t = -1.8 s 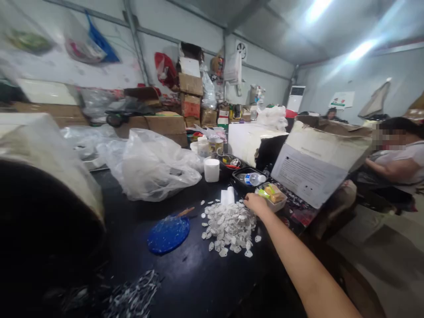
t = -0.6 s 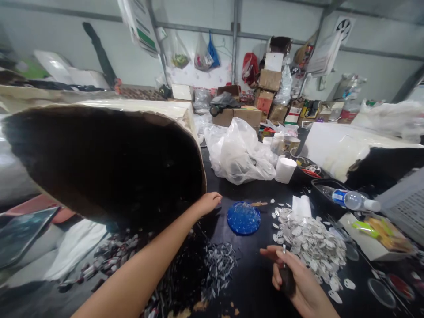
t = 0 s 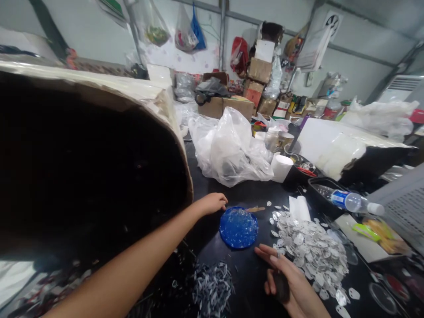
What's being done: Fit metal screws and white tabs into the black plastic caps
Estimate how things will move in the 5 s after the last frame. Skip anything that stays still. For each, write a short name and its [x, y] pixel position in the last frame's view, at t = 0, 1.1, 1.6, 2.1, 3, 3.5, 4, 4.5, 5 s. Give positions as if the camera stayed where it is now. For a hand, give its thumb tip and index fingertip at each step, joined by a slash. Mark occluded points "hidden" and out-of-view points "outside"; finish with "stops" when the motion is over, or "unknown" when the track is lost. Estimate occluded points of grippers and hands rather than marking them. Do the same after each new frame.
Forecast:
stubby dark-handled screwdriver: [281, 284] [272, 205] hidden hidden hidden hidden hidden hidden [209, 298]
right hand: [269, 254]/[262, 247] [269, 211]/[268, 208] unknown

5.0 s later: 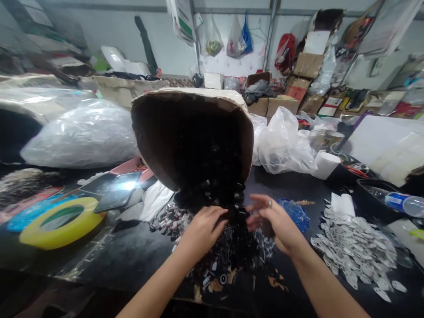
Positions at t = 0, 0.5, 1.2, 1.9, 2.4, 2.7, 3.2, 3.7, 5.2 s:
stubby dark-handled screwdriver: [267, 223] outside [271, 299] [221, 276] [241, 272] [243, 271] [242, 269] [220, 251] [310, 218]
black plastic cap: hidden [242, 207] [235, 309] [206, 260] [211, 269] [212, 271] [208, 273] [202, 257] hidden
left hand: [225, 216]/[228, 208] [248, 217]/[243, 197] outside/[232, 295] [202, 258]/[205, 247] [207, 270]/[212, 260] [207, 272]/[213, 261] [203, 271]/[205, 261] [201, 255]/[199, 247] unknown
right hand: [256, 207]/[248, 197] outside [244, 303]/[242, 297] [224, 274]/[220, 262] [229, 267]/[223, 266] [230, 268]/[222, 263] [225, 265]/[220, 261] [221, 241]/[220, 237] [302, 215]/[303, 216]

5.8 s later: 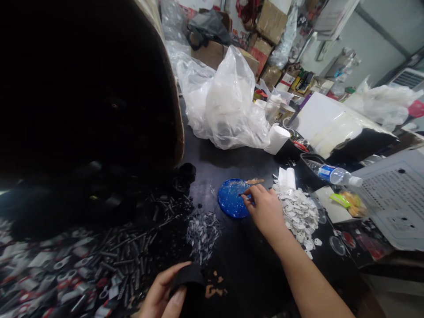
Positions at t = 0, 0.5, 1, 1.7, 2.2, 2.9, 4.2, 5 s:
stubby dark-handled screwdriver: [250, 199] [260, 234] [247, 276] outside [201, 300] [213, 317] outside outside
black plastic cap: hidden [194, 272] [196, 287] outside outside [162, 314] outside outside
small metal screw: [240, 196] [232, 229] [211, 272] outside hidden hidden hidden hidden
right hand: [245, 196]/[244, 197] [235, 224]/[236, 231] [219, 271]/[219, 276] outside [188, 299]/[183, 303] [192, 304]/[185, 299] outside outside

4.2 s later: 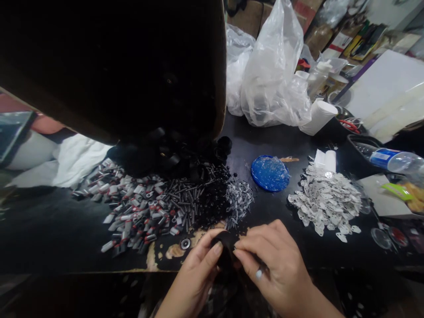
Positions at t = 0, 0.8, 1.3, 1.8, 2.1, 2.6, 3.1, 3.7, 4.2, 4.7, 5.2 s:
stubby dark-handled screwdriver: [261, 270] [242, 249] [249, 279] [236, 224] [248, 237] [261, 248] [255, 253] [296, 196] [269, 238] [262, 249] [268, 254]
black plastic cap: [225, 246] [213, 242] [216, 286] [208, 237] [220, 235] [230, 230] [239, 238] [230, 216] [236, 222] [239, 226] [243, 230]
left hand: [222, 241]/[226, 229] [210, 237]/[214, 228] [207, 271]/[217, 257] [205, 237]/[205, 224] [216, 234]/[217, 221] [226, 238]/[223, 224] [239, 250]/[237, 235] [226, 219]/[219, 208] [231, 227]/[234, 220] [232, 231]/[230, 219] [236, 238]/[236, 222]
right hand: [240, 249]/[236, 251] [244, 259]/[232, 245] [245, 281]/[239, 290] [239, 223]/[238, 225] [243, 235]/[240, 235] [247, 237]/[243, 242] [244, 240]/[243, 249] [301, 193]/[296, 194] [257, 233]/[252, 235] [254, 238]/[245, 238] [257, 239]/[247, 239]

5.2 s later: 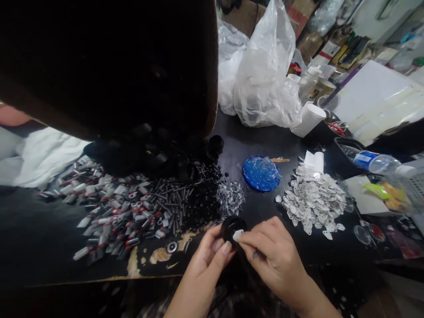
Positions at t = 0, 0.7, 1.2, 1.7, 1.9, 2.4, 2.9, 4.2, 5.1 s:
stubby dark-handled screwdriver: [258, 256] [248, 273] [231, 260] [228, 259] [206, 258] [157, 232] [148, 220] [191, 223] [284, 182]
black plastic cap: [233, 231] [226, 245] [199, 249] stops
black plastic cap: hidden hidden hidden [105, 192] [175, 243] [86, 265] [93, 235] [120, 241] [205, 226]
small white tab: [238, 236] [227, 250] hidden hidden hidden hidden hidden hidden hidden
small metal screw: hidden hidden hidden hidden hidden hidden hidden [158, 226] [267, 177]
left hand: [226, 240]/[226, 224] [222, 248]/[220, 240] [27, 282]/[41, 252] [98, 194]/[106, 168] [149, 235]/[167, 212] [71, 269]/[86, 250] [84, 237]/[92, 222] [118, 245]/[124, 232] [204, 227]/[202, 214]
right hand: [246, 241]/[237, 241] [235, 260]/[226, 267] [222, 255]/[214, 256] [221, 253]/[207, 254] [182, 267]/[180, 232] [150, 239]/[145, 234] [150, 218]/[140, 215] [163, 221]/[162, 221] [268, 182]/[269, 182]

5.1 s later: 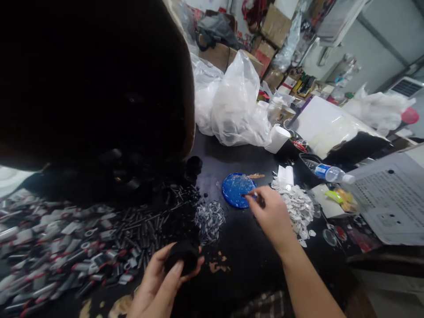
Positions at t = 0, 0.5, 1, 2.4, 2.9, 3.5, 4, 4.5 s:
stubby dark-handled screwdriver: [259, 200] [252, 190] hidden [216, 306] [179, 269] [221, 272] [224, 287] [226, 285]
black plastic cap: [182, 259] [185, 258] [189, 256] outside [130, 287] [180, 277] [184, 289] [184, 303]
small metal screw: [244, 196] [243, 187] [236, 203] outside hidden hidden hidden hidden
right hand: [245, 200]/[246, 201] [246, 188]/[246, 189] [241, 200]/[242, 205] [183, 317]/outside [178, 270]/[179, 271] [203, 273]/[201, 271] [204, 281]/[199, 281] [195, 302]/[199, 302]

